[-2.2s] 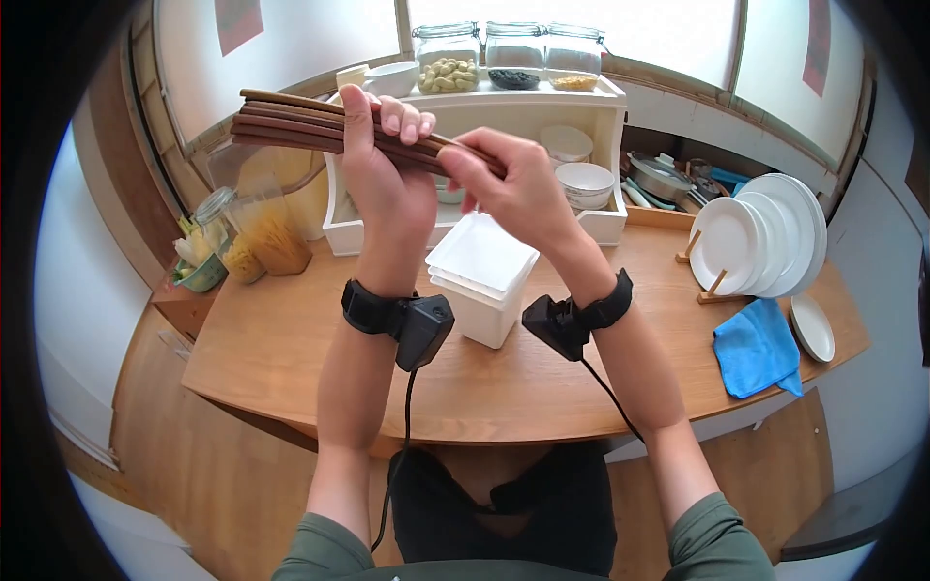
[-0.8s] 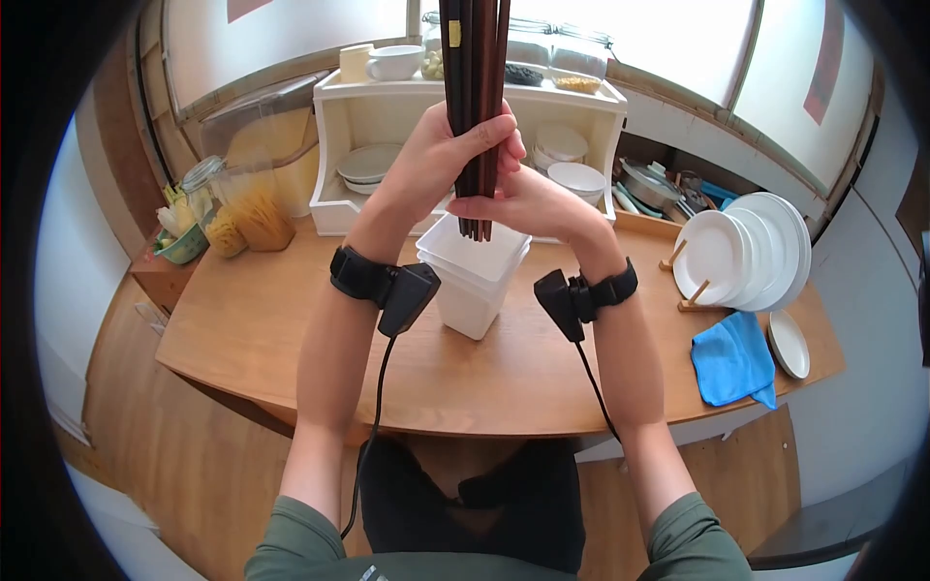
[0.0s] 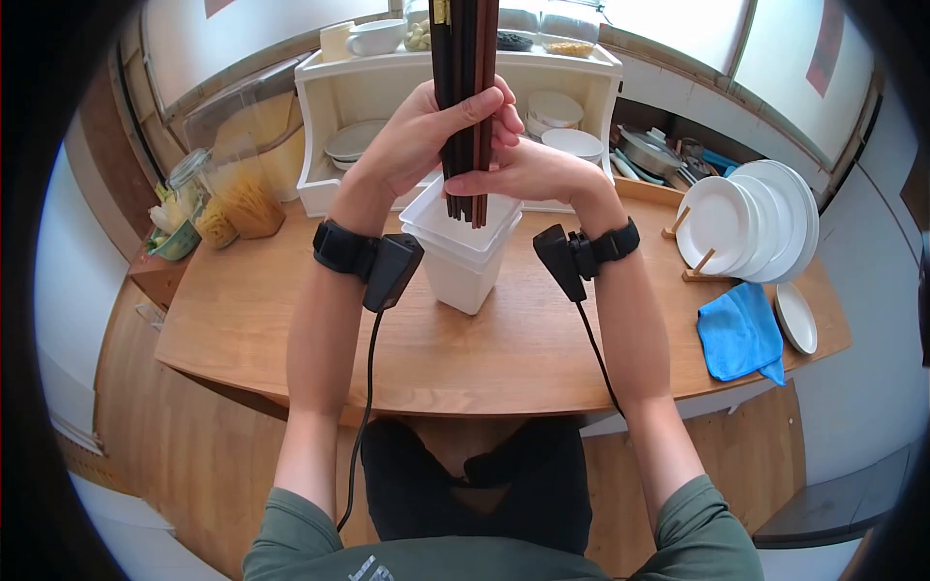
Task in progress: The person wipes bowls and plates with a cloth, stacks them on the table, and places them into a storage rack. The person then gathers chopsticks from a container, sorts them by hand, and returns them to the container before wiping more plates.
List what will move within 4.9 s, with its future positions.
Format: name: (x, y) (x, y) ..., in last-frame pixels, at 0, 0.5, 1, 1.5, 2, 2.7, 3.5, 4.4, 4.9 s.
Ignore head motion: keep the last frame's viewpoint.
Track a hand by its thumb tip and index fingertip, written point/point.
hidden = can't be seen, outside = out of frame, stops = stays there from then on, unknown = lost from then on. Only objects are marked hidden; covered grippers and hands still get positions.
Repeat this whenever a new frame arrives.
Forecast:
bundle of brown chopsticks: (465, 90) (468, 115) (467, 157) (475, 166) (479, 166) (478, 166) (635, 168) (677, 145) (677, 142)
white plastic chopstick holder: (462, 254) (462, 254) (462, 254) (462, 254) (462, 254) (462, 254) (610, 244) (636, 173) (634, 182)
left hand: (498, 89)/(512, 100) (505, 116)/(512, 119) (500, 129)/(510, 123) (474, 102)/(482, 78) (413, 70)/(425, 64) (407, 191)/(432, 194) (475, 288)/(492, 274) unknown
right hand: (450, 192)/(455, 180) (456, 205)/(453, 184) (453, 202)/(455, 183) (456, 172)/(449, 140) (478, 131)/(462, 126) (526, 197)/(519, 162) (608, 256)/(618, 229) (622, 186)/(676, 185) (634, 204)/(655, 193)

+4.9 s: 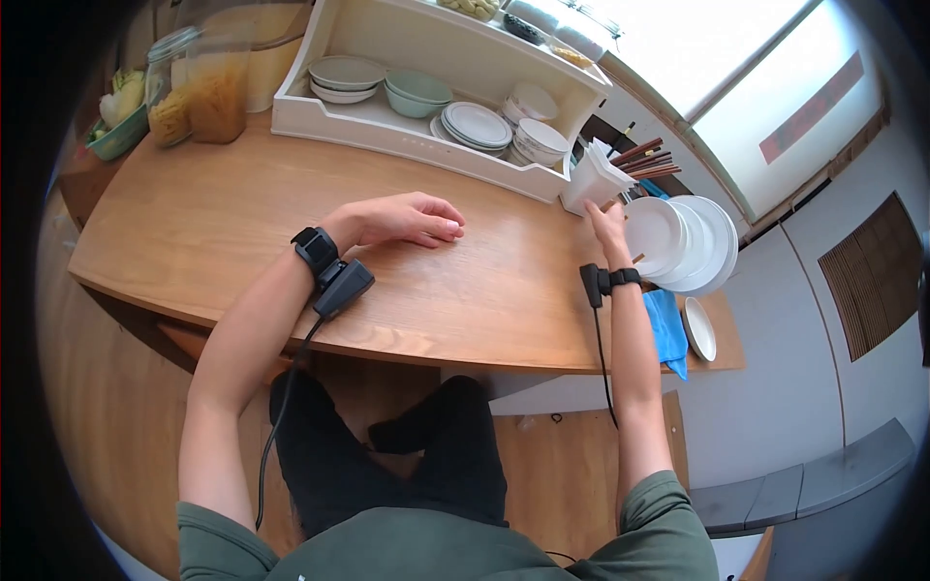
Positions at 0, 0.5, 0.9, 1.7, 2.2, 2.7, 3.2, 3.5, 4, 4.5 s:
white round plate: (650, 237) (650, 237) (644, 238) (676, 226) (524, 209) (453, 228) (449, 232) (449, 232) (439, 224) (447, 234)
blue cloth: (667, 330) (667, 330) (667, 330) (667, 330) (667, 330) (667, 330) (667, 330) (643, 321) (479, 268) (496, 216)
left hand: (458, 226)/(463, 227) (456, 222)/(460, 223) (454, 221)/(460, 223) (450, 217)/(456, 221) (449, 190)/(452, 218) (424, 196)/(418, 207) stops
right hand: (586, 201)/(603, 197) (667, 223)/(687, 211) (662, 227)/(672, 235) (694, 216)/(698, 224) (560, 194)/(548, 197) (488, 212)/(488, 230) (594, 280)/(602, 284) (635, 323)/(650, 311) (454, 253)/(436, 215) (484, 198)/(485, 175)

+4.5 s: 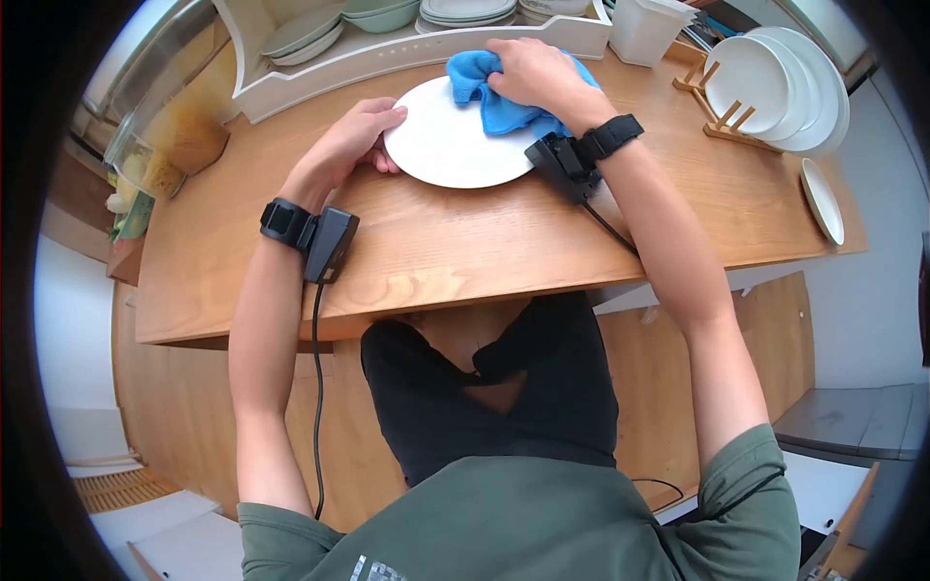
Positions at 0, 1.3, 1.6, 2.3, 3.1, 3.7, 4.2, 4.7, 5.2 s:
white round plate: (462, 134) (454, 109) (427, 98) (441, 105) (445, 103) (415, 72) (434, 86) (384, 68) (451, 103)
blue cloth: (509, 90) (479, 78) (436, 87) (440, 69) (409, 57) (352, 72) (354, 35) (348, 55) (381, 27)
left hand: (408, 105)/(417, 120) (393, 65)/(410, 63) (359, 56)/(398, 56) (350, 52)/(394, 54) (342, 57)/(391, 51) (308, 66)/(354, 55) (332, 48)/(384, 46) (282, 78)/(323, 61) (355, 50)/(405, 51)
right hand: (497, 75)/(490, 49) (468, 70)/(459, 30) (419, 130)/(377, 89) (435, 90)/(403, 48) (425, 108)/(374, 79) (424, 126)/(373, 137) (469, 48)/(422, 40) (440, 100)/(388, 100) (450, 65)/(402, 64)

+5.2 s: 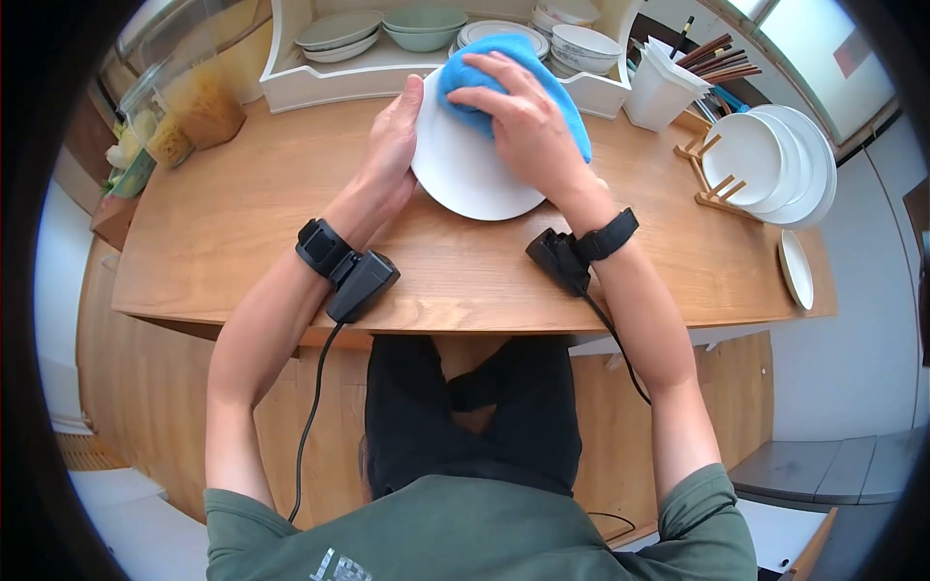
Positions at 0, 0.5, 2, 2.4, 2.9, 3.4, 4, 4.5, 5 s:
white round plate: (482, 142) (486, 137) (476, 137) (444, 118) (291, 150) (205, 180) stops
blue cloth: (506, 84) (506, 79) (497, 82) (555, 136) (578, 140) (585, 143) (632, 145) (722, 138) (686, 183)
left hand: (413, 71)/(454, 83) (406, 72)/(451, 78) (402, 73)/(441, 84) (371, 72)/(401, 76) (226, 141)/(251, 134) (177, 208)/(178, 198) (192, 149)/(180, 130) (704, 105)/(709, 97) (786, 187)/(800, 182)
right hand: (495, 108)/(454, 98) (507, 98)/(470, 74) (499, 114)/(468, 108) (566, 126)/(543, 120) (604, 132)/(591, 128) (598, 129)/(591, 126) (665, 118)/(652, 113) (711, 135)/(705, 132) (648, 155)/(644, 155)

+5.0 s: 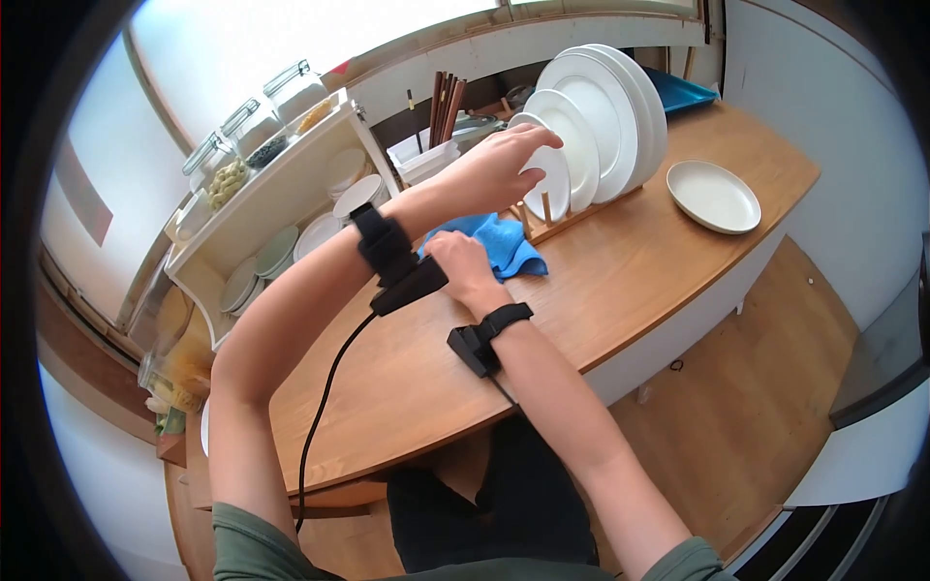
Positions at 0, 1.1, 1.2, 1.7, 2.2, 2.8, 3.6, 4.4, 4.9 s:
white round plate: (543, 174) (515, 141) (501, 123) (327, 171) (281, 319) (289, 325) (297, 325) (314, 335) (316, 342)
blue cloth: (494, 245) (479, 237) (478, 237) (462, 239) (368, 261) (285, 332) (310, 293) (296, 318) (284, 331)
left hand: (539, 171)/(561, 141) (477, 109)/(495, 106) (457, 98)/(471, 93) (280, 216)/(294, 209) (265, 348)/(274, 330) (259, 339)/(283, 325) (250, 339)/(281, 322) (258, 338)/(293, 323) (256, 341)/(291, 322)
right hand: (434, 260)/(433, 262) (435, 253)/(432, 260) (435, 253)/(431, 260) (435, 252)/(427, 256) (379, 251)/(355, 245) (299, 355)/(267, 349) (326, 304)/(294, 314) (310, 328)/(281, 335) (302, 350)/(268, 356)

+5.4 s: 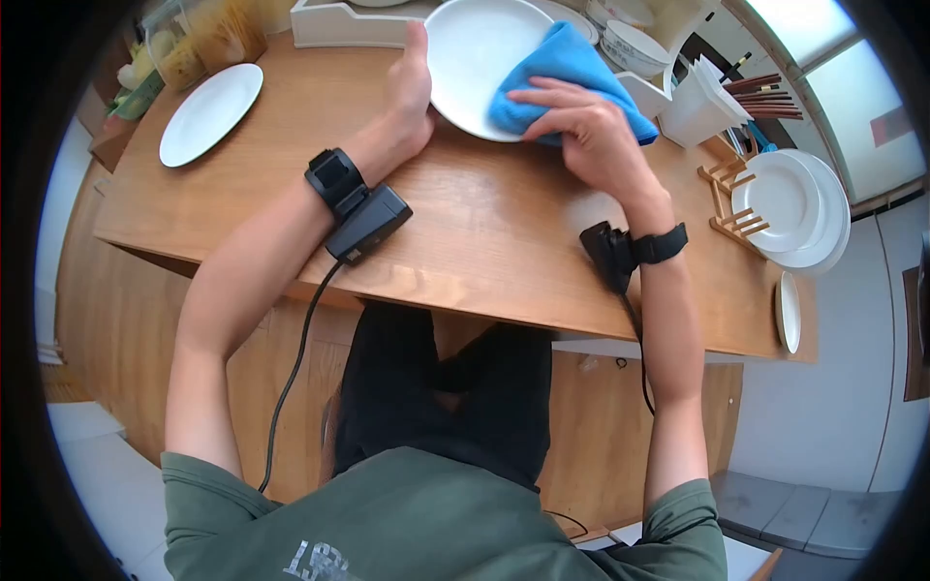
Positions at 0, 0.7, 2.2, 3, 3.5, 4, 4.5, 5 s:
white round plate: (491, 68) (503, 80) (487, 55) (542, 120) (509, 71) (512, 83) (534, 112) (506, 79)
blue cloth: (567, 81) (534, 75) (547, 83) (569, 79) (537, 79) (589, 83) (560, 81) (557, 81)
left hand: (414, 21)/(453, 35) (424, 26)/(478, 45) (404, 21)/(450, 28) (484, 44)/(538, 64) (441, 30)/(494, 41) (437, 35)/(472, 49) (471, 43)/(509, 66) (431, 38)/(470, 49)
right hand: (566, 123)/(535, 130) (534, 129)/(487, 124) (554, 123)/(511, 116) (560, 101)/(515, 68) (532, 129)/(481, 125) (592, 105)/(560, 91) (558, 121)/(506, 99) (568, 127)/(524, 126)

